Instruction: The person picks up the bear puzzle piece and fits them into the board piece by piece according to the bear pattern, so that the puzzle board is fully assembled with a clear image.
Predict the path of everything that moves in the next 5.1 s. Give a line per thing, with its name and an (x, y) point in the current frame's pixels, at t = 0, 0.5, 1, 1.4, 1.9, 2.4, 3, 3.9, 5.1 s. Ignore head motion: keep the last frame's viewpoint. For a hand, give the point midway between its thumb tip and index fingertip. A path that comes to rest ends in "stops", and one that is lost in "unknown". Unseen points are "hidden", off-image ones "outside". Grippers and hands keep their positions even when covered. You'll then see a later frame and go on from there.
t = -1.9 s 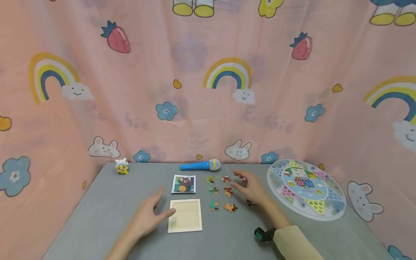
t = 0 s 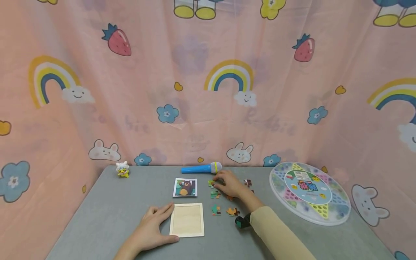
light green corner puzzle piece: (212, 183) (210, 184) (202, 189) (189, 201) (178, 211) stops
right hand: (220, 183) (218, 183) (209, 189) (197, 202) (187, 211) (186, 210) (186, 210) (208, 195) (235, 182)

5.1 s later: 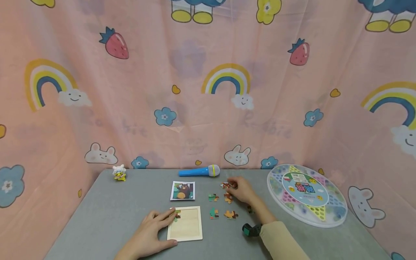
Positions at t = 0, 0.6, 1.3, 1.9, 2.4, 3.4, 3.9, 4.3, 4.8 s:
bear face puzzle piece: (226, 186) (225, 185) (224, 186) (202, 198) (185, 212) stops
left hand: (186, 224) (186, 224) (186, 224) (187, 226) (188, 226) (192, 227) stops
right hand: (233, 184) (233, 185) (232, 185) (209, 199) (193, 212) stops

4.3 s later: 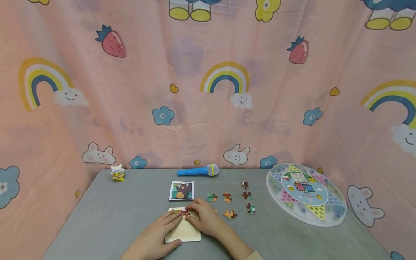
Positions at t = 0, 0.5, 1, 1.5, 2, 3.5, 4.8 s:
dark brown and white corner puzzle piece: (245, 185) (245, 185) (245, 185) (245, 185) (246, 185) (243, 183) (196, 205)
right hand: (191, 213) (192, 212) (220, 193) (248, 181) (252, 184) (249, 184) (204, 204)

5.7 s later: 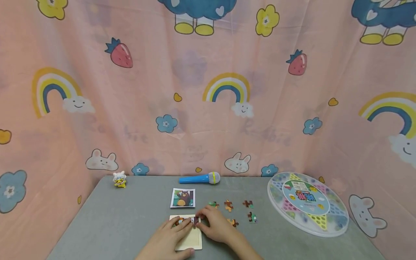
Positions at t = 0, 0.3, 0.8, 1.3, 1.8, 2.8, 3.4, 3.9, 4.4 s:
left hand: (202, 234) (202, 234) (202, 233) (201, 233) (202, 235) (188, 233) (184, 235) stops
right hand: (202, 220) (201, 220) (202, 221) (201, 221) (203, 218) (223, 203) stops

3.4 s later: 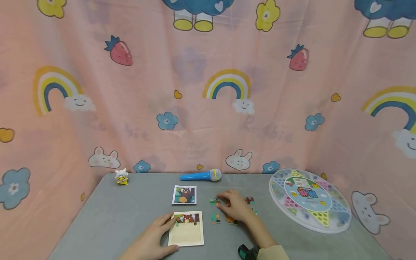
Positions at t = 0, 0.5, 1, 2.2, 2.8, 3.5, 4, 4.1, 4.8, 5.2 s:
green and brown edge puzzle piece: (215, 201) (215, 202) (215, 201) (209, 202) (187, 213) (179, 225) stops
right hand: (222, 201) (221, 201) (221, 201) (215, 202) (194, 213) (186, 226) stops

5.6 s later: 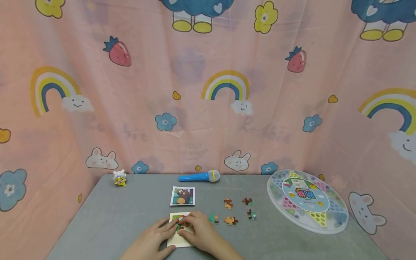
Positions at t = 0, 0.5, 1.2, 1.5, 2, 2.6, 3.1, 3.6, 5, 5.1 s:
brown and orange bear torso puzzle piece: (228, 203) (228, 203) (228, 203) (228, 203) (228, 203) (228, 203) (228, 203) (227, 201) (187, 228) (186, 229)
right hand: (184, 228) (189, 223) (226, 199) (235, 196) (235, 198) (234, 202) (235, 202) (234, 200) (195, 225) (194, 226)

